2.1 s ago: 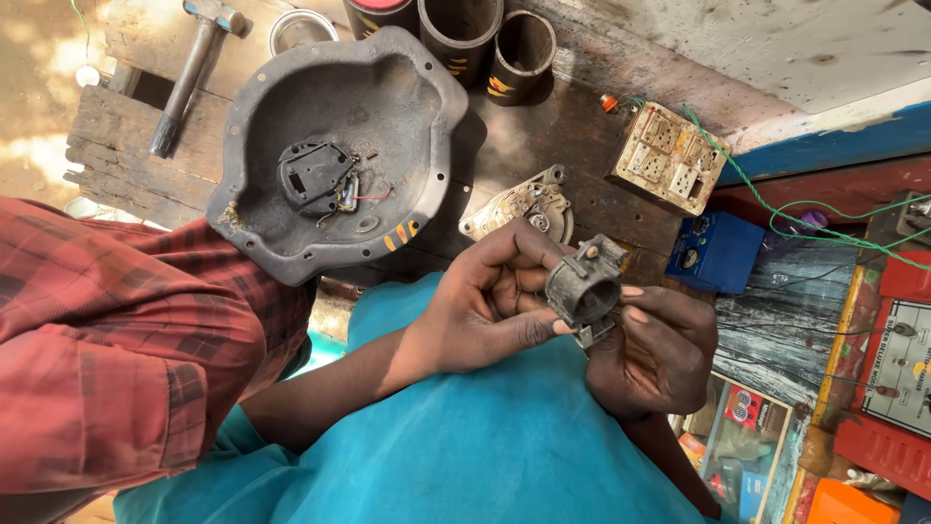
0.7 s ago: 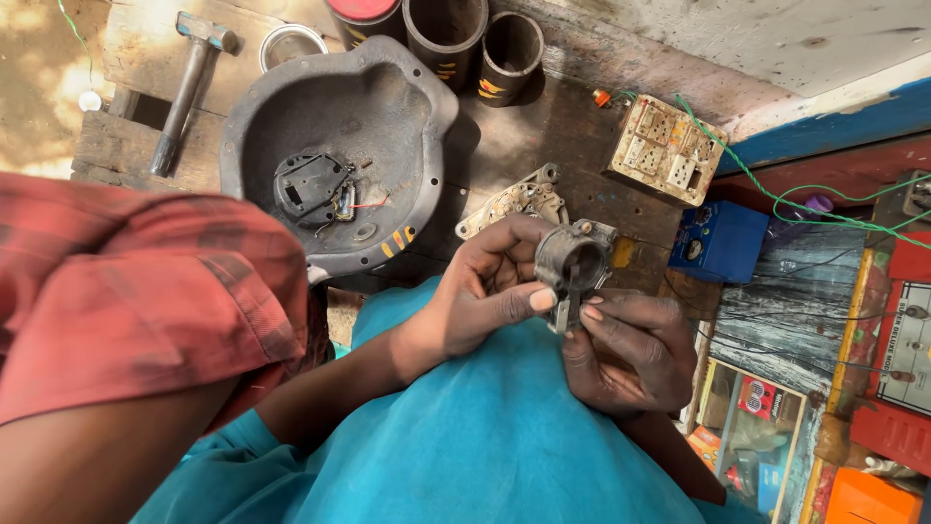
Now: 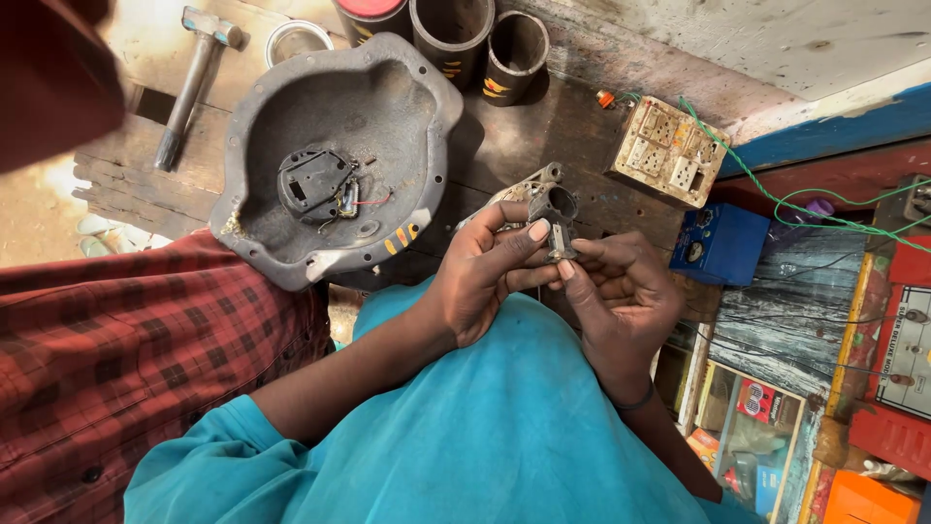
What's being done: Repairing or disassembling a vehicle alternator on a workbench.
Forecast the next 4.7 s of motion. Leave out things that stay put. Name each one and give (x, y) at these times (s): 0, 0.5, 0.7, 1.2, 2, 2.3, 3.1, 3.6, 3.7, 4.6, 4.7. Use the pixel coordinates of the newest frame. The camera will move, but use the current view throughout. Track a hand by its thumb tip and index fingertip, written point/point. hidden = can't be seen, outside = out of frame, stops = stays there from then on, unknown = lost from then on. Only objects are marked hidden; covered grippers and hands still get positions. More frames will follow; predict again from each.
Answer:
gray alternator brush holder: (554, 223) (558, 228) (561, 228) (555, 222) (555, 231) (565, 246) (566, 305) (569, 297) (570, 295) (550, 282) (550, 282)
left hand: (536, 225)/(548, 218) (535, 225)/(550, 209) (536, 223)/(554, 224) (530, 222)/(547, 214) (527, 239)/(539, 221) (527, 254)/(543, 234) (517, 315)/(548, 284) (523, 308)/(555, 274) (524, 309)/(554, 279) (506, 296)/(537, 275) (506, 295)/(530, 283)
right hand: (568, 262)/(578, 246) (559, 264)/(569, 249) (559, 264)/(570, 248) (555, 261)/(568, 245) (542, 283)/(570, 267) (532, 303)/(571, 290) (518, 359)/(552, 351) (525, 355)/(559, 342) (525, 354)/(562, 342) (518, 343)/(554, 329) (516, 343)/(551, 330)

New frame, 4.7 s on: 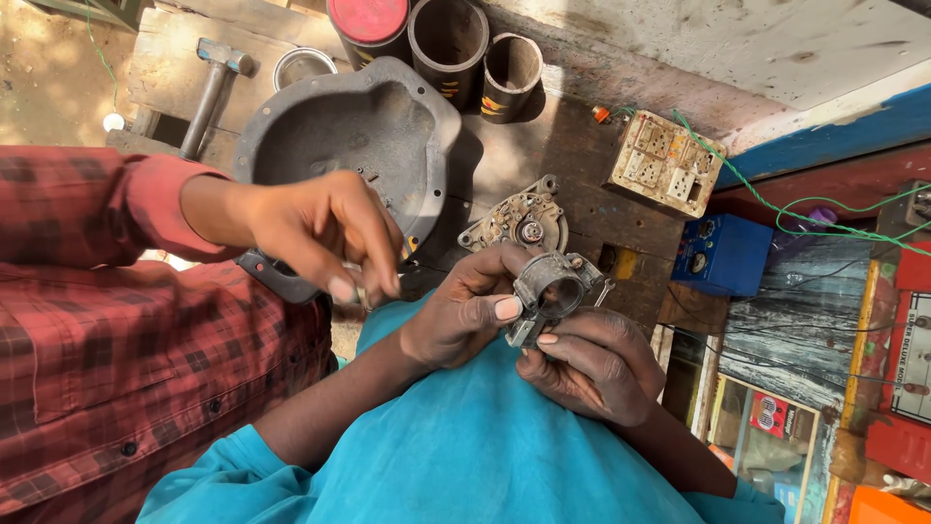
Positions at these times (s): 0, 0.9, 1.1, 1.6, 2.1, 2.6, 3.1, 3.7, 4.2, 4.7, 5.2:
gray alternator brush holder: (550, 293) (552, 282) (552, 280) (560, 272) (545, 251) (541, 237) (543, 231) (533, 233) (534, 242) (529, 255) (502, 273)
left hand: (507, 307)/(531, 294) (516, 300)/(543, 279) (515, 299)/(548, 261) (525, 289)/(539, 280) (519, 250)/(541, 249) (519, 240)/(542, 221) (520, 238)/(543, 216) (506, 246)/(534, 227) (508, 251)/(537, 232) (512, 263)/(536, 234) (481, 284)/(508, 254)
right hand: (519, 353)/(552, 339) (522, 345)/(560, 330) (522, 342)/(561, 327) (528, 334)/(569, 314) (517, 299)/(551, 280) (543, 275)/(565, 255) (550, 270)/(569, 259) (541, 288)/(550, 284) (539, 295)/(554, 289) (542, 297)/(558, 295) (510, 315)/(530, 311)

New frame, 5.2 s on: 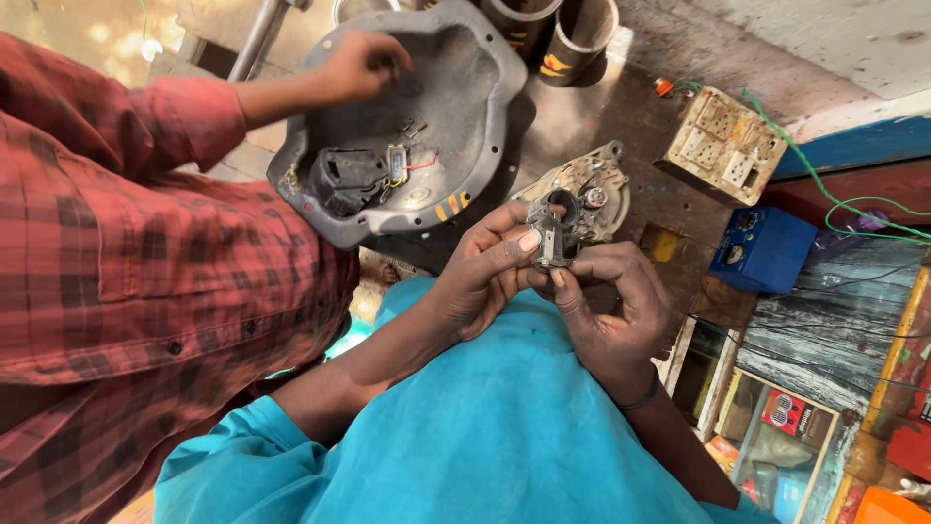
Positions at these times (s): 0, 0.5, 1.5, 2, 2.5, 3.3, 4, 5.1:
gray alternator brush holder: (553, 227) (486, 225) (432, 157) stops
metal alternator body: (589, 194) (589, 194) (589, 194) (613, 210) (604, 209) (590, 210) (596, 172) (603, 178)
left hand: (529, 237)/(557, 211) (470, 227)/(487, 225) (438, 225)/(452, 222) (566, 252)/(562, 203) (573, 256)/(566, 184) (564, 248)/(563, 175) (601, 222)/(572, 122) (610, 207)/(574, 112)
right hand: (555, 272)/(576, 270) (488, 258)/(493, 230) (496, 286)/(498, 275) (628, 270)/(648, 244) (593, 249)/(608, 222) (606, 220)/(608, 198) (625, 156)/(624, 140) (612, 139)/(616, 154)

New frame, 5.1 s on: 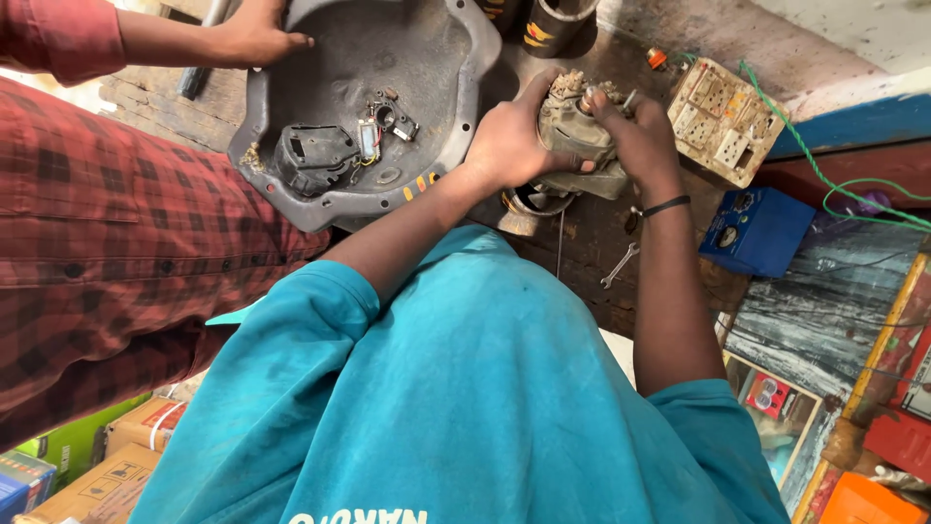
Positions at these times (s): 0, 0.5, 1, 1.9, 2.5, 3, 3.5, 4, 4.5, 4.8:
metal alternator body: (580, 134) (575, 140) (559, 156) (553, 163) (539, 159) (533, 158) (553, 156) (564, 184) (557, 165) (565, 144)
left hand: (588, 165)/(552, 63) (574, 183)/(548, 79) (548, 205)/(521, 103) (519, 143)/(512, 137) (528, 109)/(523, 99) (535, 109)/(537, 100) (533, 88)/(552, 102) (571, 132)/(570, 127) (556, 118)/(557, 101) (551, 124)/(558, 114)
right hand: (593, 94)/(598, 113) (591, 115)/(592, 123) (572, 175)/(594, 137) (539, 272)/(556, 273) (587, 258)/(595, 266) (593, 269)/(605, 277) (586, 261)/(592, 270) (639, 188)/(607, 193) (597, 45)/outside outside

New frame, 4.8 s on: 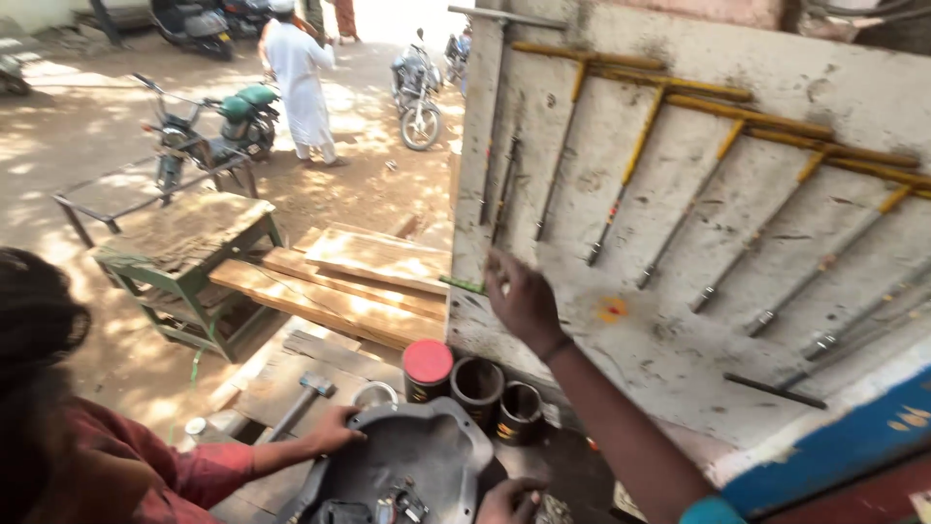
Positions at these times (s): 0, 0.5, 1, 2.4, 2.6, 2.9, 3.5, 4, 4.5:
metal alternator body: (550, 512) outside outside outside outside outside (555, 481) stops
gray T-handle socket wrench: (495, 109) (518, 129) (578, 322) (597, 438) (595, 440) (595, 441) (592, 412) (598, 419) (591, 423)
left hand: (535, 494)/(540, 485) (544, 503)/(547, 491) (548, 515)/(551, 504) (547, 496)/(557, 491) (545, 497)/(554, 491) (537, 493)/(544, 487) (575, 319)/(626, 330) (649, 424)/(679, 425) (659, 412)/(669, 412)
right hand: (487, 275)/(491, 252) (497, 202)/(511, 209) (577, 267)/(575, 289) (633, 392)/(613, 418) (623, 395)/(604, 416) (618, 393)/(604, 422) (595, 395)/(568, 392) (597, 406)/(606, 412) (601, 402)/(609, 412)

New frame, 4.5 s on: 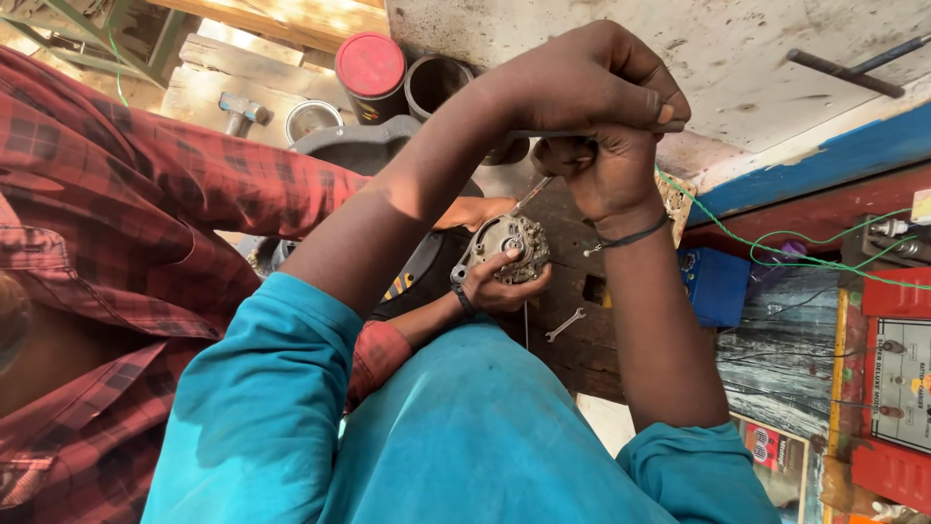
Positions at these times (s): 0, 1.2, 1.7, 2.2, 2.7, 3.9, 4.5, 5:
gray T-handle socket wrench: (564, 163) (556, 171) (606, 138) (569, 139) (600, 158) (582, 163) (575, 161) (604, 113)
left hand: (663, 122)/(674, 119) (636, 129)/(649, 100) (642, 132)/(691, 96) (620, 85)/(631, 48) (588, 166)/(583, 129) (619, 207)/(610, 163) (589, 64)/(602, 99) (604, 170)/(633, 144)
right hand: (581, 118)/(590, 131) (575, 133)/(566, 126) (634, 123)/(611, 95) (619, 88)/(586, 100) (553, 166)/(559, 140) (576, 104)/(552, 94) (560, 177)/(564, 171) (569, 157)/(572, 164)

